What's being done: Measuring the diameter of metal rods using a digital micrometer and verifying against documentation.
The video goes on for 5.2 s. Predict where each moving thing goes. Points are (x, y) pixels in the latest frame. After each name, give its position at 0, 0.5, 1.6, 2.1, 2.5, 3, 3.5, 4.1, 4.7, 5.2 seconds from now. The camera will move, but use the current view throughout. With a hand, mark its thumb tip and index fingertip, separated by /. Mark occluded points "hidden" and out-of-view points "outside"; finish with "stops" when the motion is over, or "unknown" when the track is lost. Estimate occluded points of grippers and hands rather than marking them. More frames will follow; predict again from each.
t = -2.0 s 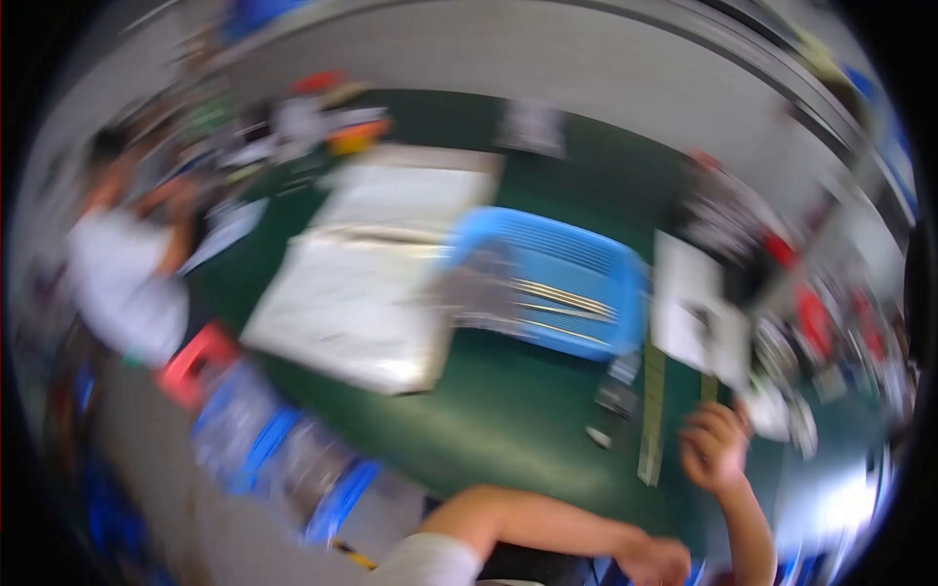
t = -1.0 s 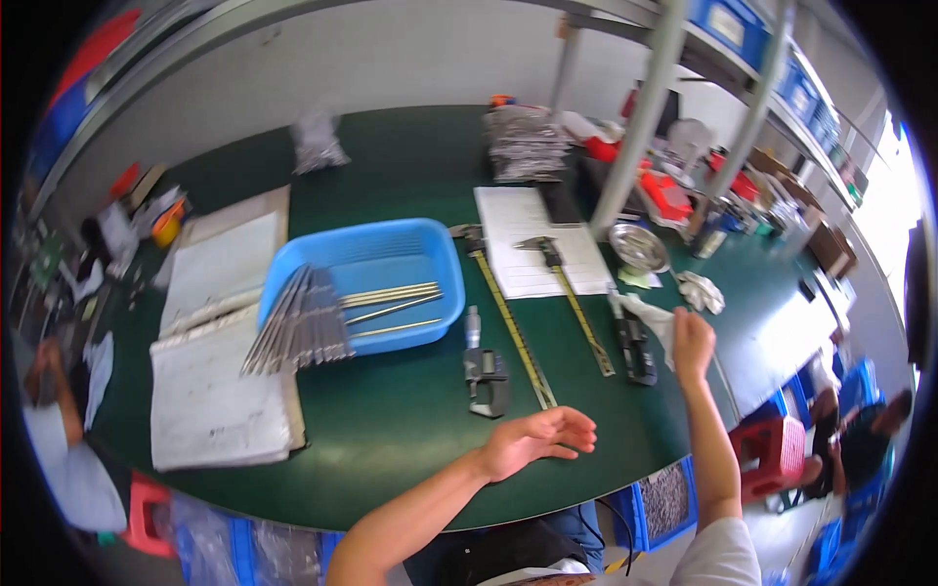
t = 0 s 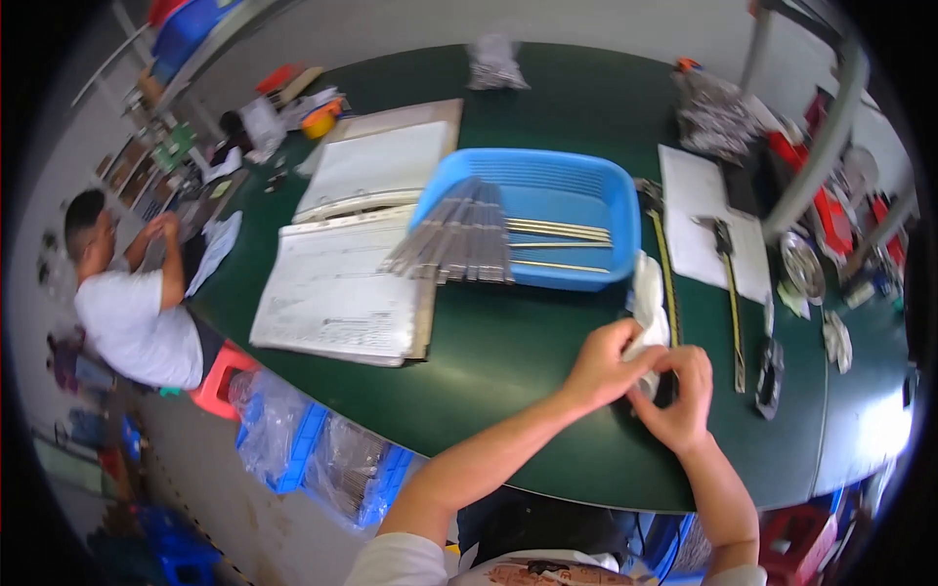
left hand: (658, 351)/(647, 347) (638, 385)/(644, 370) (648, 332)/(658, 301) (635, 281)/(676, 283) (603, 304)/(634, 267) (621, 306)/(640, 286) (647, 355)/(629, 263) (662, 361)/(609, 307) (573, 345)/(562, 314) (584, 374)/(579, 333)
right hand: (638, 388)/(659, 366) (653, 368)/(662, 360) (590, 440)/(597, 434) (585, 437)/(593, 427) (567, 457)/(571, 446) (564, 459)/(571, 448) (540, 508)/(539, 499) (588, 428)/(599, 436) (625, 392)/(633, 395) (659, 381)/(671, 369)

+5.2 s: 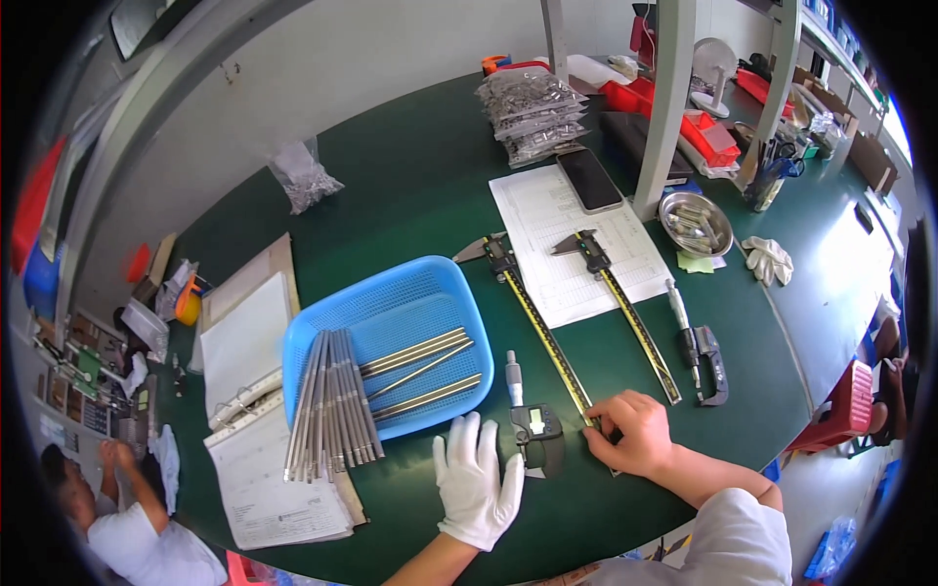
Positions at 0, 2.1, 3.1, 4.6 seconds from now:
short digital caliper: (624, 305) (640, 281) (643, 297) (643, 297)
dark digital micrometer: (699, 350) (699, 350) (697, 301) (677, 285)
right hand: (590, 428)/(596, 414) (648, 306)/(654, 295) (692, 310)/(709, 288) (539, 434)/(532, 387)

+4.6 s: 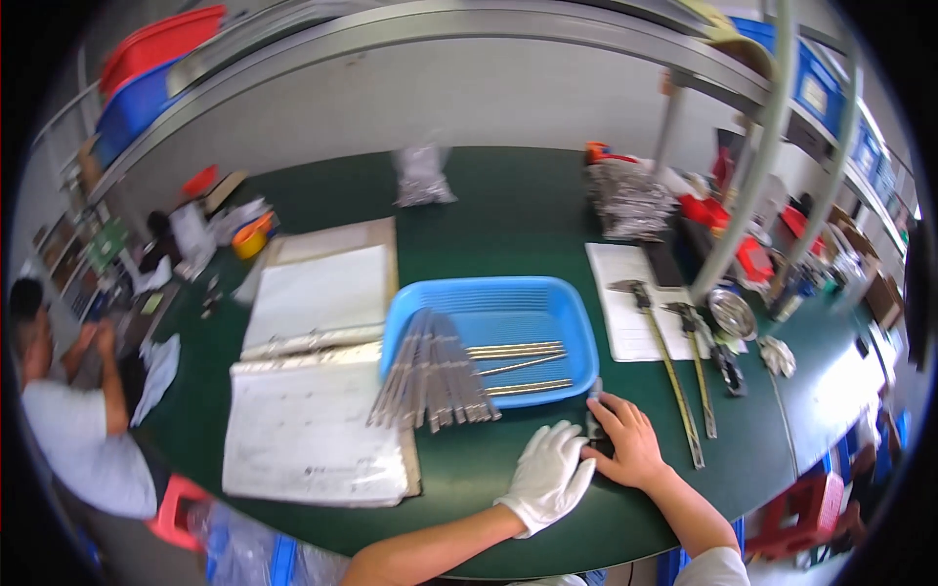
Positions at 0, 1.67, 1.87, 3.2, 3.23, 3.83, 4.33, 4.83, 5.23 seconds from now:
blue plastic basket: (490, 343) (535, 325) (540, 330) (518, 328) (516, 328) (494, 344) (486, 342) stops
bundle of metal rods: (432, 372) (432, 372) (432, 372) (432, 372) (432, 372) (478, 362) (481, 319) (482, 309) (492, 322)
gray digital micrometer: (598, 422) (625, 411) stops
left hand: (590, 465)/(582, 436) (270, 439)/(244, 458) (280, 379)/(250, 363) (460, 363)/(455, 342) (461, 364)/(457, 345) (461, 382)/(495, 363) (482, 314)/(470, 318) (455, 285)/(454, 293) (462, 302)/(466, 311)
right hand: (595, 442)/(600, 400) (618, 313)/(608, 281) (616, 313)/(609, 282) (587, 313)/(597, 287) (587, 313)/(597, 287) (572, 319)/(581, 304) (566, 317)/(575, 305) (569, 316)/(577, 307) (567, 309)/(573, 305)

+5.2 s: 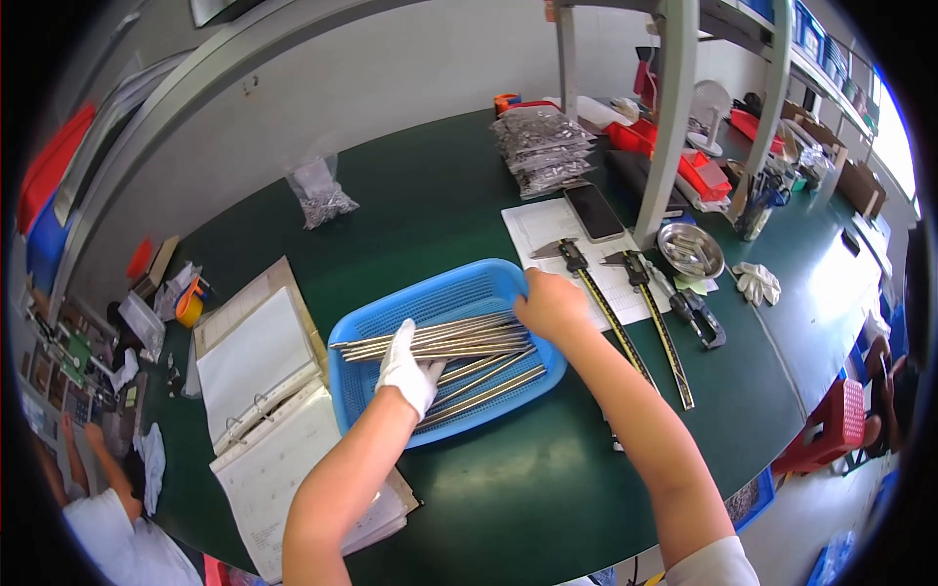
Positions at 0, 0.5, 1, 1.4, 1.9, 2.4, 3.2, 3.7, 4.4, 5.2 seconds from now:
blue plastic basket: (447, 352) (442, 354) (414, 347) (428, 333) (410, 346) (427, 334) (425, 362) (448, 352) stops
bundle of metal rods: (437, 341) (458, 368) (450, 350) (440, 351) (440, 354) (428, 359) (410, 347) (455, 349) (448, 357) (448, 357)
left hand: (404, 319)/(416, 325) (431, 413)/(409, 358) (395, 398)/(405, 314) (397, 381)/(417, 326) (402, 381)/(410, 355) (405, 386)/(401, 369) (390, 375)/(384, 359) (432, 398)/(423, 368) (397, 331)/(339, 318) (452, 344)/(439, 344)
right hand: (526, 298)/(534, 290) (519, 301)/(529, 292) (491, 304)/(495, 296) (493, 307)/(496, 296) (495, 301)/(497, 297) (520, 305)/(530, 295) (513, 304)/(521, 298) (522, 288)/(538, 283) (371, 463)/(391, 460) (404, 432)/(414, 434)

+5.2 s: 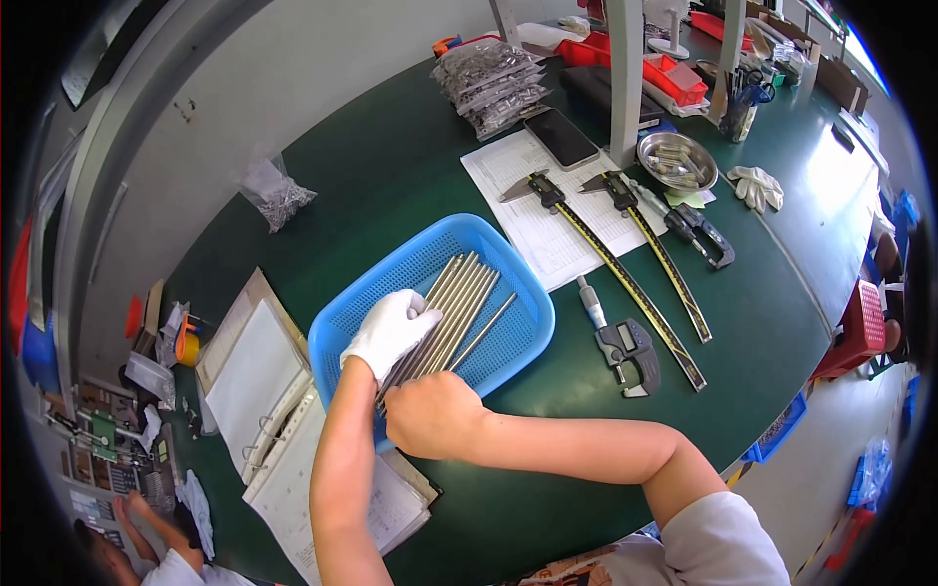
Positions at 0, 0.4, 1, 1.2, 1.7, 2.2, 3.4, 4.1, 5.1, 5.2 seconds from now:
single metal rod: hidden (366, 315) (344, 490) (356, 462) (348, 451) (345, 456) (338, 443) (381, 452) stops
left hand: (436, 313)/(423, 315) (376, 331)/(370, 350) (355, 487)/(356, 471) (374, 485)/(361, 430) (351, 474)/(362, 449) (351, 479)/(364, 461) (328, 442)/(337, 432) (361, 462)/(358, 447) (526, 563)/(528, 555) (534, 564)/(536, 550)
right hand: (405, 419)/(416, 419) (403, 419)/(419, 414) (589, 308)/(584, 291) (645, 326)/(631, 309) (654, 346)/(651, 323) (650, 352)/(643, 330) (726, 477)/(725, 480) (613, 514)/(621, 516) (651, 485)/(638, 486) (652, 483)/(640, 482)

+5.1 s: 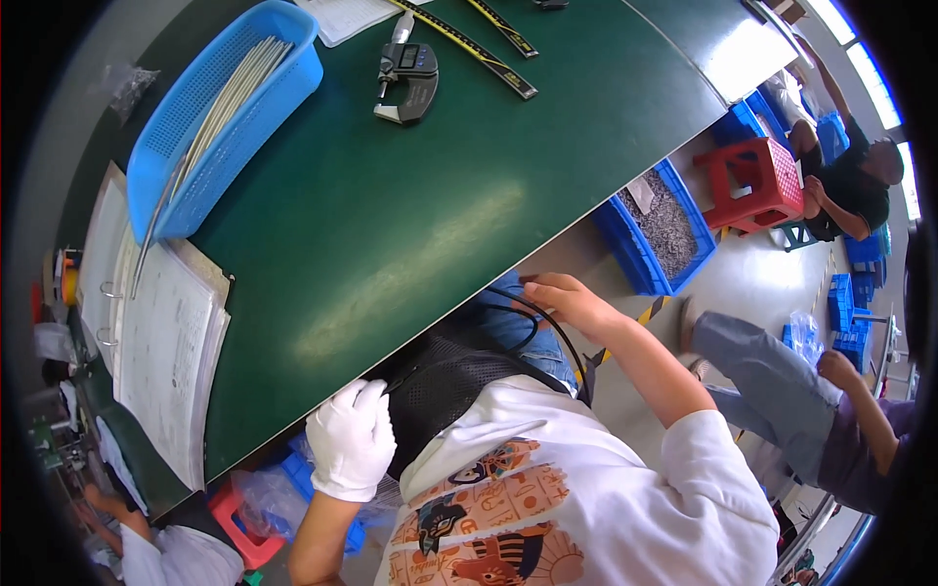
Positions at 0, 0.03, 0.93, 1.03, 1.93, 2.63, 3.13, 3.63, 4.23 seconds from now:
left hand: (382, 401)/(380, 387) (390, 399)/(386, 378) (457, 393)/(448, 352) (455, 392)/(450, 353) (443, 383)/(447, 354) (443, 378)/(451, 356) (428, 375)/(432, 353) (403, 372)/(397, 352) (476, 342)/(471, 335)
right hand: (527, 284)/(516, 296) (526, 280)/(517, 291) (531, 372)/(529, 361) (526, 376)/(528, 370) (485, 353)/(488, 352) (504, 371)/(469, 355) (478, 367)/(483, 351) (506, 355)/(505, 343) (521, 332)/(516, 340)

